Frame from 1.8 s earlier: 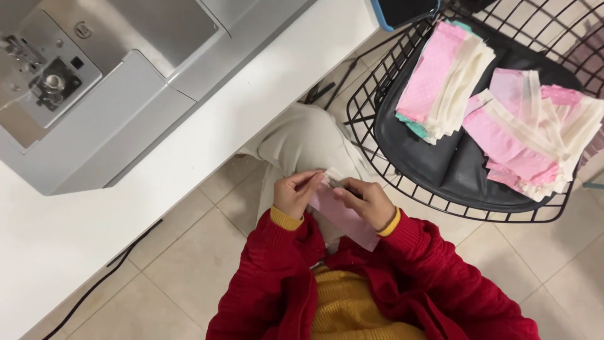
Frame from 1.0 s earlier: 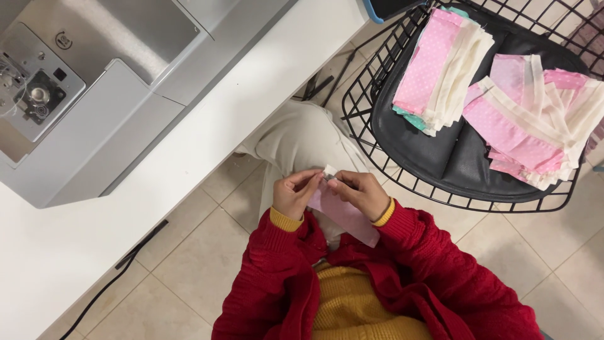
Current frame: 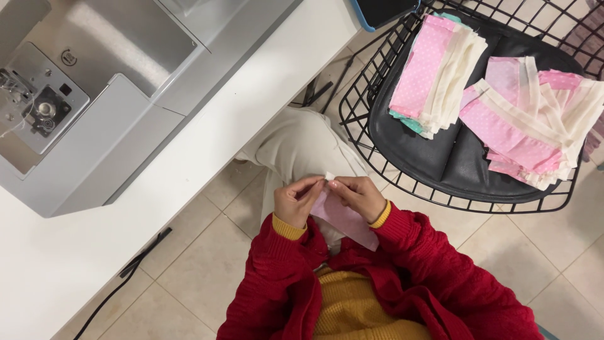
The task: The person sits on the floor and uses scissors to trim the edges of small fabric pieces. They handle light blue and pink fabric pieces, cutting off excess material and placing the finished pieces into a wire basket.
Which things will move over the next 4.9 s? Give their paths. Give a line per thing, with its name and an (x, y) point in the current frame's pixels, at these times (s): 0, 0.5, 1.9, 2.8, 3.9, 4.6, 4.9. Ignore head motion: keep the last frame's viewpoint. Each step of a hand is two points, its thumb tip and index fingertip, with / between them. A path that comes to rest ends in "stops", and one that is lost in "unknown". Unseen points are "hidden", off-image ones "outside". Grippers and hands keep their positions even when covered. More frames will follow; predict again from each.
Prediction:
small dark thread snips: (357, 188) (381, 194) (387, 226) (381, 232) (374, 232) (381, 238) (373, 230)
pink fabric piece with white edge: (343, 212) (345, 210) (367, 196) (366, 199) (363, 199) (370, 203) (370, 201)
left hand: (320, 184)/(322, 178) (329, 180)/(326, 176) (354, 223)/(353, 217) (360, 233)/(361, 228) (349, 229)/(351, 221) (360, 238)/(364, 229) (364, 242)/(367, 232)
right hand: (334, 184)/(328, 193) (366, 210)/(369, 188) (376, 237)/(385, 219) (368, 234)/(372, 230) (362, 238)/(370, 233) (367, 242)/(376, 240) (373, 236)/(370, 243)

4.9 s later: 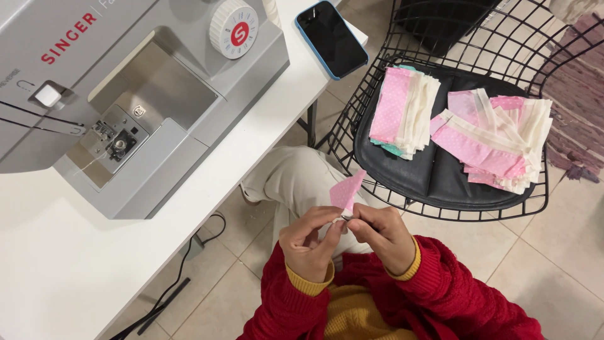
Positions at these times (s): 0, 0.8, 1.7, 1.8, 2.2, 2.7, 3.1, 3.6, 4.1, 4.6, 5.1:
small dark thread snips: (351, 219) (389, 188) (337, 137) (333, 148) (340, 185) (472, 113) (473, 114) (436, 188) (399, 202) stops
pink fabric piece with white edge: (345, 196) (333, 203) (307, 181) (307, 181) (311, 185) (327, 182) stops
pink fabric piece with white edge: (478, 145) (478, 145) (478, 145) (478, 145) (478, 145) (478, 145) (452, 125) (396, 186) (372, 187) (372, 192) (372, 201)
left hand: (340, 224)/(340, 214) (325, 228)/(320, 208) (302, 206)/(297, 198) (298, 204)/(295, 201) (293, 206)/(295, 202) (281, 187)/(276, 177) (298, 187)/(292, 174) (396, 176)/(392, 153) (365, 184)/(369, 176) (367, 190)/(371, 182) (371, 194)/(373, 186)
right hand: (351, 222)/(352, 232) (376, 188)/(379, 187) (333, 141)/(330, 119) (324, 152)/(326, 134) (334, 191)/(338, 178) (465, 114)/(473, 105) (459, 117)/(471, 109) (413, 184)/(422, 178) (386, 208)/(388, 199) (384, 205)/(386, 205) (386, 205)/(388, 214)

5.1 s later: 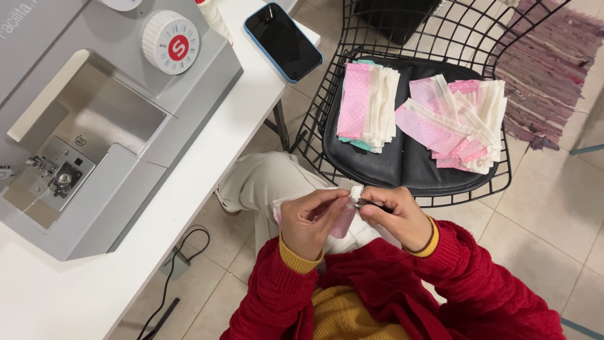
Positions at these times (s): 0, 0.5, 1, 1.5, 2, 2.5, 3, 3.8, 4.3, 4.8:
small dark thread snips: (372, 204) (373, 207) (372, 211) (377, 210) (377, 213) (378, 215) (380, 216) (378, 185) (364, 208) (354, 226)
pink fabric piece with white edge: (345, 209) (346, 209) (345, 210) (348, 211) (349, 213) (349, 221) (352, 218) (305, 223) (333, 235) (352, 204)
left hand: (344, 201)/(345, 192) (344, 204)/(344, 195) (347, 208)/(341, 198) (350, 212)/(346, 203) (351, 216)/(350, 205) (351, 217)/(350, 207) (353, 218)/(353, 209) (253, 227)/(254, 215) (329, 221)/(328, 213) (326, 214)/(329, 208)
right hand: (363, 208)/(366, 217) (364, 214)/(367, 221) (360, 216)/(363, 218) (362, 213)/(369, 221) (363, 215)/(366, 220) (365, 217)/(366, 220) (365, 220)/(366, 223) (361, 203)/(358, 194) (343, 230)/(343, 205) (344, 234)/(343, 225)

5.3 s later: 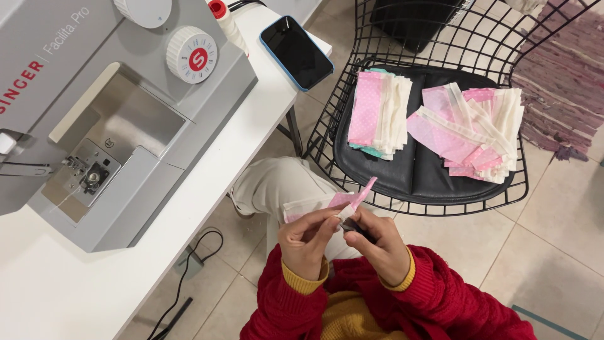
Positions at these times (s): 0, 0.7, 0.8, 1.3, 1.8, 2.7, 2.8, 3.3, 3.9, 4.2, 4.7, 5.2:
small dark thread snips: (358, 229) (364, 229) (365, 229) (371, 230) (377, 207) (435, 114) (443, 114) (420, 193) (388, 215) (386, 227) (379, 233) (379, 235)
pink fabric piece with white edge: (353, 205) (369, 204) (370, 204) (317, 234) (311, 216) (319, 208) stops
pink fabric piece with white edge: (444, 135) (444, 135) (444, 135) (444, 135) (444, 135) (426, 128) (426, 128) (391, 204) (366, 240) (358, 237) (367, 244) (370, 243)
left hand: (335, 219)/(337, 212) (346, 224)/(346, 215) (348, 225)/(347, 216) (340, 230)/(339, 221) (300, 227)/(289, 213) (282, 210)/(273, 198) (284, 209)/(276, 197) (382, 200)/(376, 180) (368, 230)/(362, 224) (359, 230)/(353, 225) (364, 235)/(363, 229) (367, 236)/(369, 229)
right hand: (347, 235)/(342, 223) (363, 224)/(357, 239) (366, 226)/(356, 239) (351, 245)/(358, 209) (366, 212)/(368, 211) (427, 121)/(438, 117) (430, 119)/(442, 111) (399, 195)/(406, 188) (372, 214)/(371, 205) (378, 231)/(386, 215) (368, 241)/(383, 226) (370, 243)/(387, 228)

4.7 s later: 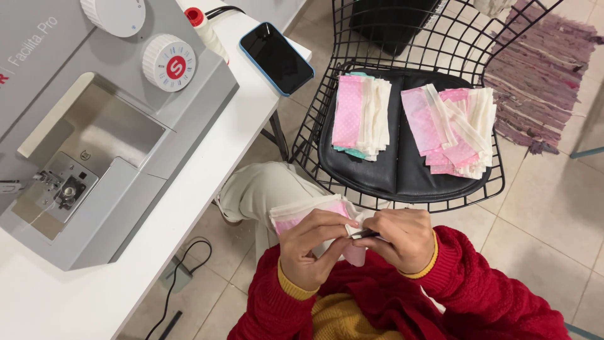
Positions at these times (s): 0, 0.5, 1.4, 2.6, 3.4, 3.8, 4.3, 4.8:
pink fabric piece with white edge: (351, 246) (354, 244) (339, 235) (338, 239) (340, 238) (341, 234) (349, 221) (351, 223)
left hand: (350, 237)/(349, 230) (353, 237)/(355, 230) (334, 229)/(333, 219) (336, 230)/(336, 222) (339, 233)/(338, 225) (341, 230)/(338, 223) (346, 232)/(344, 227) (350, 238)/(348, 230)
right hand: (355, 242)/(369, 227) (357, 244)/(373, 228) (359, 247)/(359, 228) (357, 245)/(357, 231) (357, 244)/(358, 237) (359, 237)/(362, 239) (363, 234)/(368, 241) (365, 237)/(370, 245)

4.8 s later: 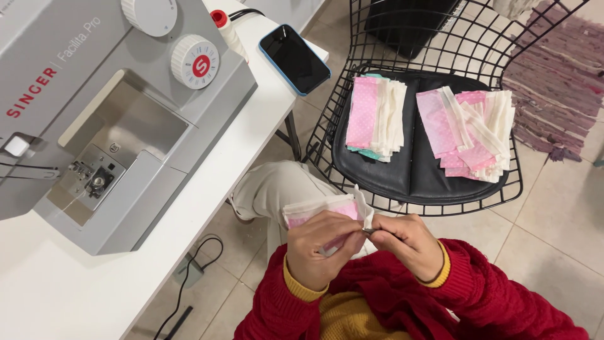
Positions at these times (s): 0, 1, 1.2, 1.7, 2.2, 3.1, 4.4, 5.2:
small dark thread snips: (373, 231) (389, 205) (396, 202) (386, 210) (392, 204) (404, 205) (398, 209) hidden
pink fabric piece with white edge: (361, 217) (361, 220) (363, 212) (380, 185) (386, 184) (395, 181) (397, 183) (402, 188)
left hand: (360, 233)/(358, 226) (360, 225)/(355, 200) (365, 212)/(361, 203) (364, 204)/(367, 195) (377, 201)/(379, 193) (379, 196)/(379, 190) (382, 197)/(384, 191) (392, 202)/(393, 194)
right hand: (375, 235)/(379, 243) (369, 224)/(370, 196) (375, 220)/(381, 192) (374, 215)/(384, 204) (384, 206)/(387, 206) (395, 205)/(399, 206) (392, 211)/(393, 212) (403, 207)/(391, 216)

